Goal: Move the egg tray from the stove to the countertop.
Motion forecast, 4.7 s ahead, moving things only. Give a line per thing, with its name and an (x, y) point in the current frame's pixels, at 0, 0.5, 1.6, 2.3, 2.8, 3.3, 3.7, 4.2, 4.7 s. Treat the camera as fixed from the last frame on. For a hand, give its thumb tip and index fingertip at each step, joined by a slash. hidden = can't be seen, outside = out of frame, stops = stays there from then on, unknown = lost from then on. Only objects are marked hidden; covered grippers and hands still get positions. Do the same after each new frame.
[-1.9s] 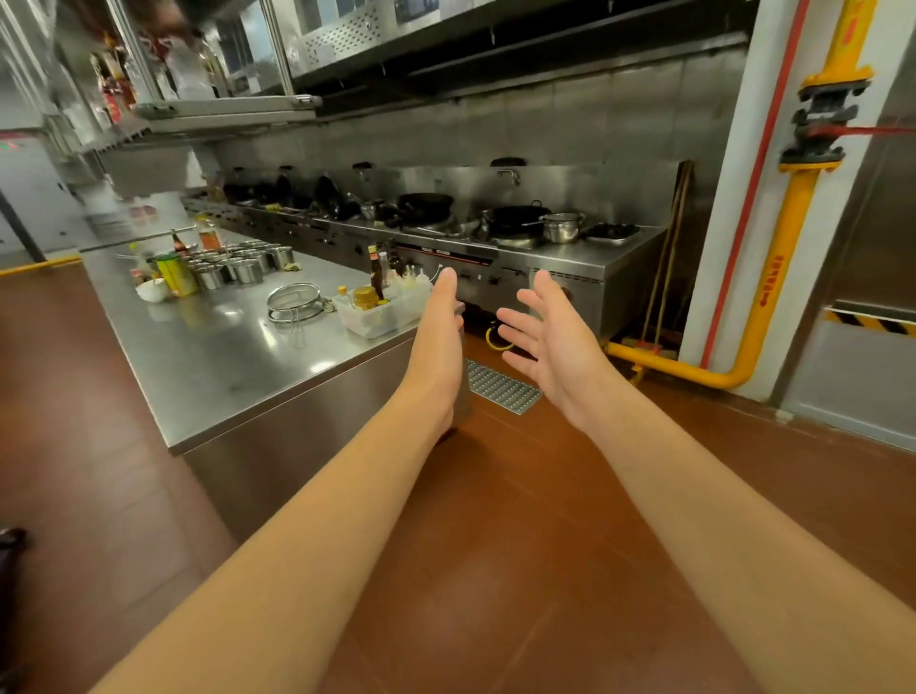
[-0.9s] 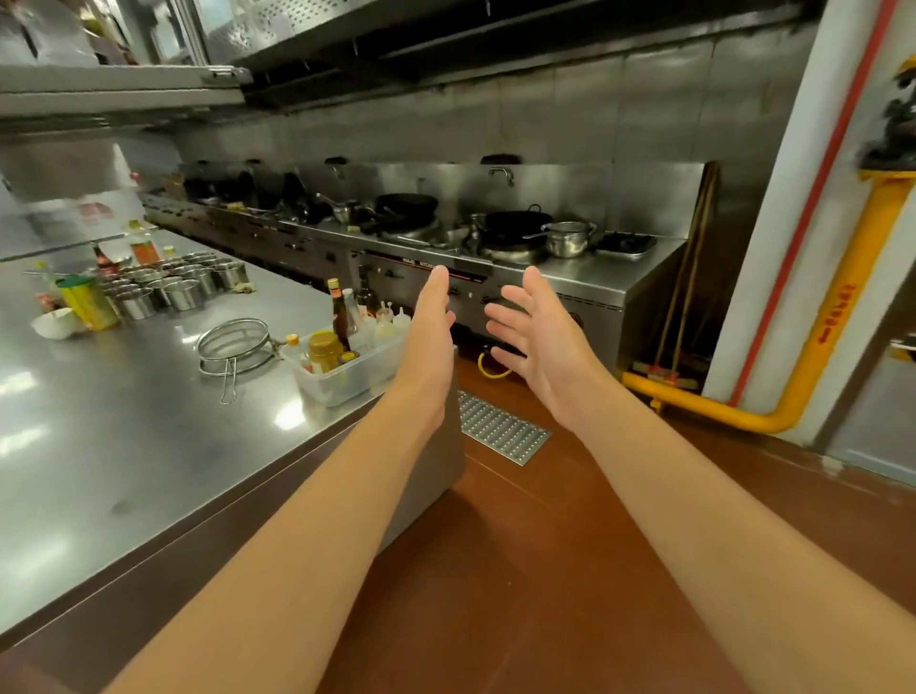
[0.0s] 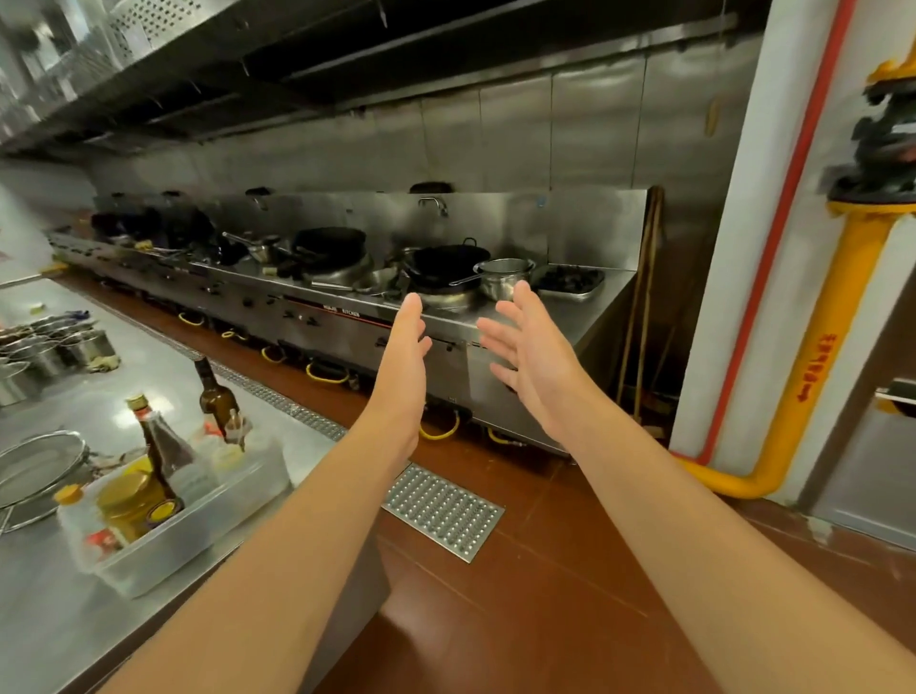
left hand: (414, 297)/(417, 297) (459, 242)/(461, 246) (390, 224)/(385, 234) (312, 220)/(315, 225) (231, 252)/(219, 265) (197, 294)/(175, 314) (188, 318)/(165, 343) (178, 269)/(159, 286) (174, 253)/(164, 263)
right hand: (514, 284)/(495, 295) (520, 235)/(507, 248) (427, 216)/(414, 228) (334, 215)/(324, 227) (251, 242)/(239, 257) (200, 292)/(190, 313) (184, 305)/(171, 328) (182, 266)/(173, 284) (188, 249)/(177, 262)

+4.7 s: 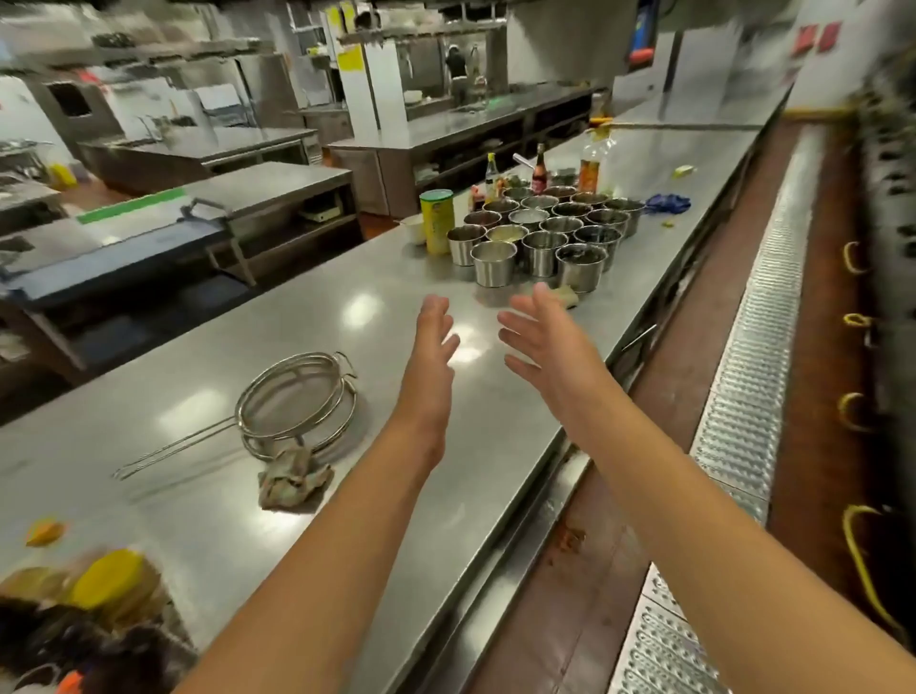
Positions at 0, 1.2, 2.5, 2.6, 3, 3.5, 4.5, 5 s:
left hand: (430, 294)/(448, 290) (743, 151)/(747, 163) (844, 94)/(849, 103) (850, 96)/(850, 106) (829, 100)/(831, 109) (846, 76)/(848, 87) (818, 80)/(820, 88) (830, 72)/(840, 75)
right hand: (531, 284)/(502, 295) (803, 165)/(773, 180) (904, 93)/(881, 107) (907, 96)/(882, 109) (878, 99)/(856, 112) (879, 80)/(861, 95) (853, 79)/(836, 91) (859, 73)/(843, 84)

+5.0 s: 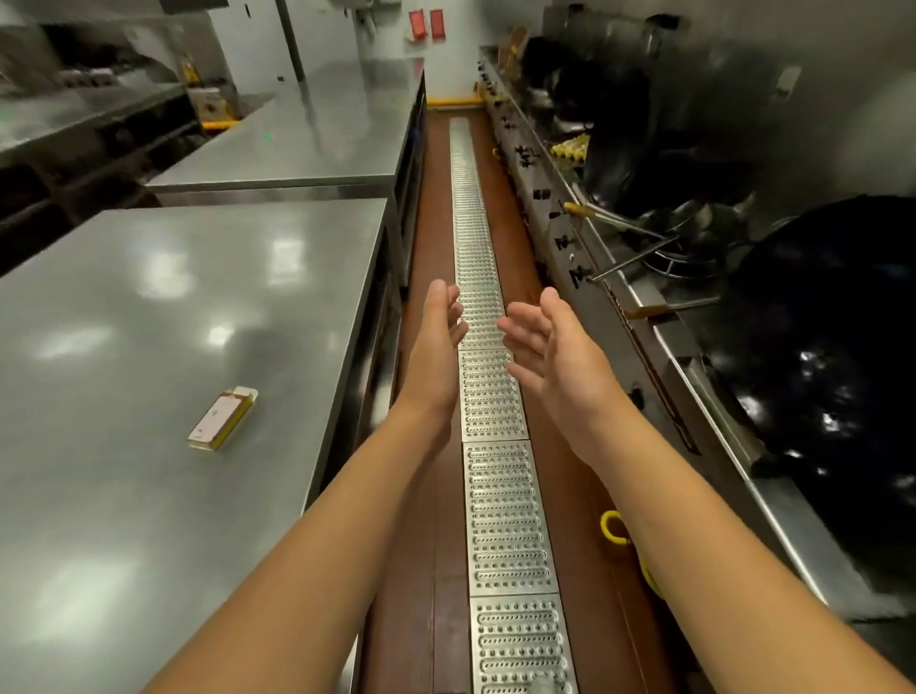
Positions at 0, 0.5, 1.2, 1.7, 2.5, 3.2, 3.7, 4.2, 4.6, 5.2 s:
left hand: (444, 282)/(482, 287) (455, 203)/(469, 210) (436, 124)/(452, 131) (455, 89)/(472, 96) (429, 71)/(441, 76) (462, 61)/(469, 70) (450, 56)/(457, 67) (470, 54)/(479, 67) (483, 52)/(491, 62) (510, 47)/(519, 57)
right hand: (539, 289)/(501, 303) (531, 202)/(502, 218) (494, 118)/(478, 133) (505, 92)/(491, 105) (460, 64)/(450, 77) (494, 62)/(485, 74) (477, 57)/(471, 67) (494, 57)/(490, 64) (504, 55)/(501, 63) (533, 52)/(531, 59)

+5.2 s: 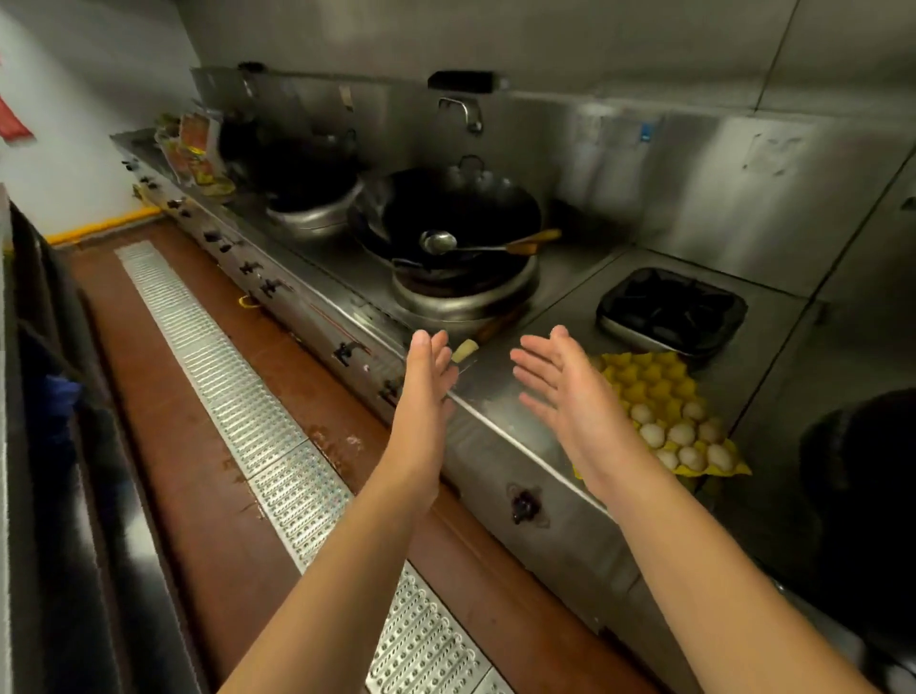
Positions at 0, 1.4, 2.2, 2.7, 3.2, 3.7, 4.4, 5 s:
yellow egg tray with eggs: (655, 412) (655, 412) (655, 412) (636, 416) (634, 421) (628, 419) (624, 421) (622, 423)
left hand: (423, 331)/(446, 327) (613, 283)/(636, 297) (635, 322)/(640, 330) (630, 351)/(630, 350) (628, 355)/(615, 358) (611, 359)/(608, 365) (595, 358)/(599, 362) (585, 368)/(584, 370)
right hand: (551, 328)/(518, 334) (723, 318)/(702, 327) (709, 402)/(705, 397) (667, 458)/(667, 472) (664, 472)/(664, 463) (680, 473)/(674, 457) (681, 482)/(678, 467) (689, 474)/(685, 457)

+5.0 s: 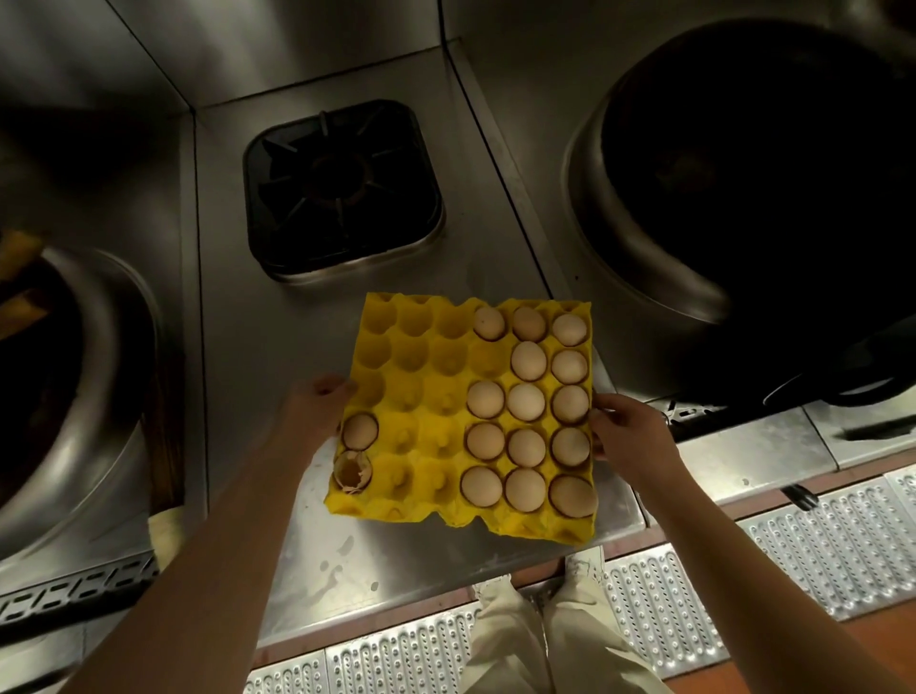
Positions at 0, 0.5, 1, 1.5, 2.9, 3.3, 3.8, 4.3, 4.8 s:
yellow egg tray with eggs: (465, 411) (469, 411) (474, 398) (470, 347) (664, 392) outside outside outside hidden
left hand: (352, 382)/(354, 387) (355, 387)/(354, 400) (340, 374)/(348, 386) (285, 331)/(300, 347) (367, 205)/(351, 220) (602, 512)/(600, 512) outside unknown
right hand: (590, 413)/(575, 403) (589, 406)/(571, 401) (605, 382)/(593, 379) (662, 291)/(656, 312) outside unknown

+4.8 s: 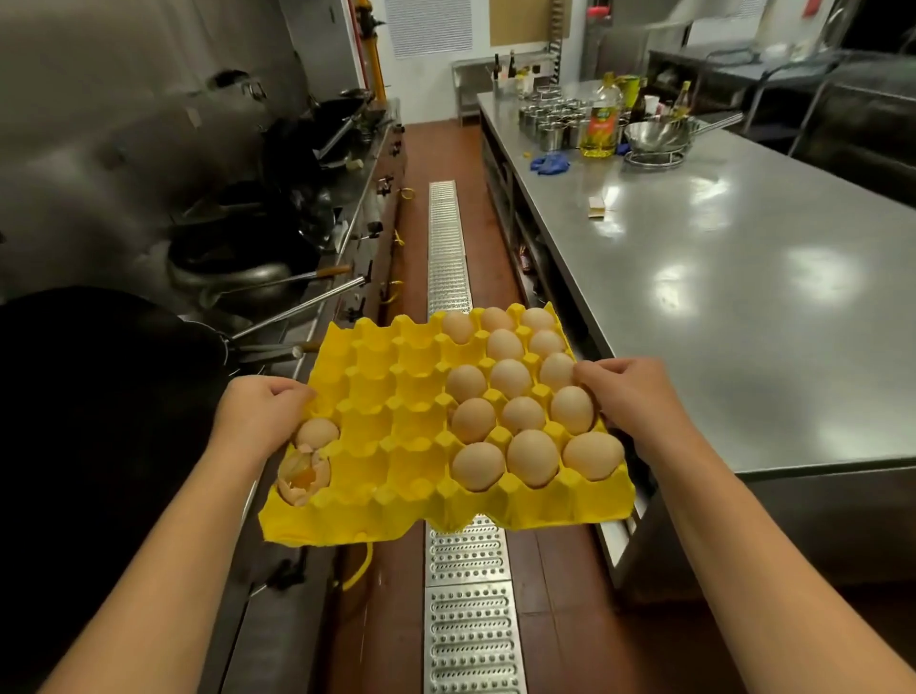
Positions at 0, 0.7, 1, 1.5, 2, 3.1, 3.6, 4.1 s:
yellow egg tray with eggs: (447, 416) (462, 301) (490, 257) (485, 225) (470, 188) (460, 148) (462, 135) (455, 124)
left hand: (309, 384)/(319, 387) (372, 276)/(381, 275) (405, 240)/(414, 240) (409, 211)/(414, 212) (408, 175)/(413, 175) (411, 140)/(417, 140) (418, 132)/(424, 129) (413, 121)/(418, 120)
right hand: (570, 362)/(564, 382) (550, 277)/(544, 289) (570, 231)/(562, 236) (553, 199)/(550, 208) (528, 164)/(526, 176) (504, 133)/(503, 140) (501, 122)/(499, 123) (490, 111)/(491, 114)

